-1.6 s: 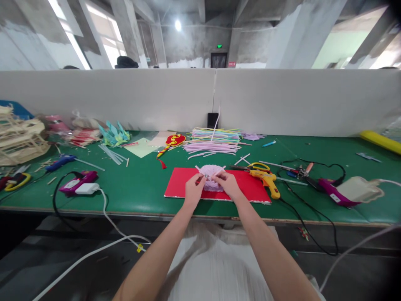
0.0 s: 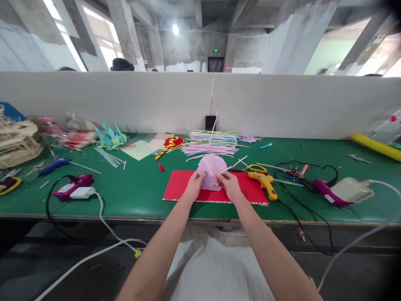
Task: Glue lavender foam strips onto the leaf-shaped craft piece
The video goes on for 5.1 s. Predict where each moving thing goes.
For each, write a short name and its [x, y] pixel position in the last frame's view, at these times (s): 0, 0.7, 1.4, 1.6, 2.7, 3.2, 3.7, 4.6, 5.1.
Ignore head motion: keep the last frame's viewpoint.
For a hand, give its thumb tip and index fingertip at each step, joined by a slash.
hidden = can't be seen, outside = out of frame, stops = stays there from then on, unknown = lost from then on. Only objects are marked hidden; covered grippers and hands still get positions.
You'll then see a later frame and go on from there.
lavender leaf-shaped craft piece: [212, 172] [206, 166] [205, 164] [206, 164] [205, 164] [206, 165] [206, 165] [211, 163] [210, 163]
left hand: [208, 173]/[207, 168] [196, 164]/[202, 164] [205, 172]/[203, 167] [206, 173]/[204, 167] [203, 171]/[200, 164] [206, 172]/[203, 165] [205, 172]/[202, 165] [215, 182]/[207, 166] [214, 180]/[208, 167]
right hand: [216, 174]/[216, 178] [209, 180]/[211, 183] [211, 177]/[214, 179] [217, 172]/[220, 174] [218, 172]/[221, 175] [219, 171]/[219, 172] [218, 172]/[218, 174] [221, 170]/[222, 172] [221, 170]/[222, 172]

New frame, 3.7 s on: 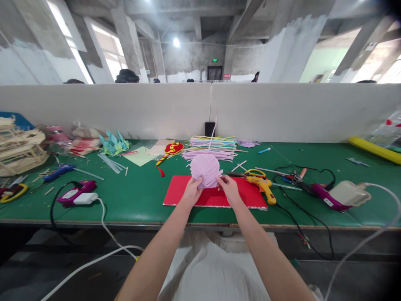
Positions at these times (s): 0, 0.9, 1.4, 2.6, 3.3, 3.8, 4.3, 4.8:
left hand: [204, 177]/[202, 170] [214, 187]/[206, 171] [212, 185]/[207, 172] [208, 178]/[203, 172] [204, 176]/[202, 171] [202, 174]/[201, 172] [202, 175]/[201, 175] [200, 174]/[199, 178]

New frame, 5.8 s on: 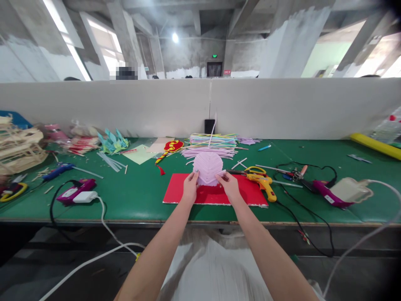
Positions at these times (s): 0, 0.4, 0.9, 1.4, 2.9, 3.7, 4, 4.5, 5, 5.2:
left hand: [199, 171]/[199, 173] [201, 172]/[202, 174] [201, 172]/[202, 172] [201, 172]/[202, 172] [214, 185]/[208, 172] [212, 183]/[206, 173] [212, 183]/[207, 173] [207, 175]/[205, 172] stops

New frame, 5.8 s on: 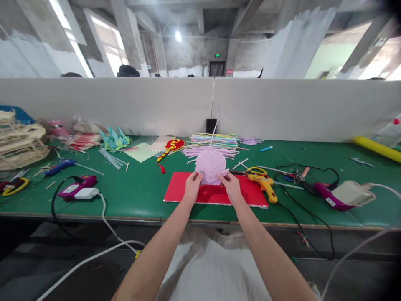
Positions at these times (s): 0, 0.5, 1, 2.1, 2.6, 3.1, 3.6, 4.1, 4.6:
lavender leaf-shaped craft piece: [211, 166] [209, 177] [211, 184] stops
yellow hot glue gun: [265, 184] [265, 184] [265, 184] [265, 184] [263, 181] [254, 174] [237, 184] [235, 187] [235, 187]
left hand: [204, 172]/[204, 170] [203, 179]/[199, 177] [204, 185]/[199, 175] [219, 207]/[218, 190] [210, 195]/[213, 194] [211, 190]/[213, 193] [205, 188]/[208, 185] stops
right hand: [218, 174]/[218, 174] [217, 182]/[222, 178] [221, 186]/[229, 174] [269, 178]/[272, 179] [266, 184]/[269, 188] [253, 181]/[258, 180] [234, 194]/[244, 185] [237, 196]/[241, 188] [238, 197]/[241, 189]

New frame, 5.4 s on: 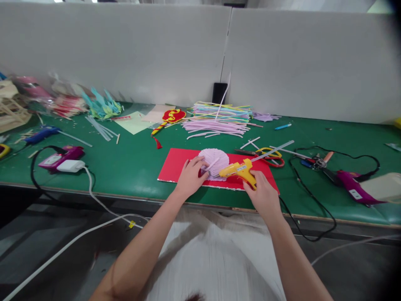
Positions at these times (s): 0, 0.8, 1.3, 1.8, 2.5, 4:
yellow hot glue gun: [241, 170] [247, 169] [252, 169] [254, 169] [256, 168] [279, 173]
left hand: [207, 173]/[209, 167] [206, 173]/[209, 168] [207, 173]/[209, 167] [207, 173]/[209, 167] [206, 173]/[209, 168] [211, 176]/[212, 177]
right hand: [246, 181]/[248, 173] [252, 181]/[254, 173] [256, 182]/[259, 174] [258, 181]/[261, 174] [261, 180]/[264, 173] [252, 170]/[251, 170]

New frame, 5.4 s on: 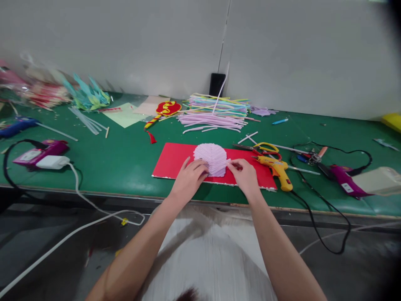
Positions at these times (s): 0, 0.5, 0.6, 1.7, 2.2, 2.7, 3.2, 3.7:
left hand: [206, 173]/[209, 173] [205, 174]/[210, 172] [204, 175]/[210, 172] [214, 188]/[214, 174] stops
right hand: [228, 163]/[228, 165] [228, 164]/[229, 167] [227, 164]/[229, 167] [227, 162]/[229, 167] [224, 178]/[223, 164] [222, 179]/[219, 167] stops

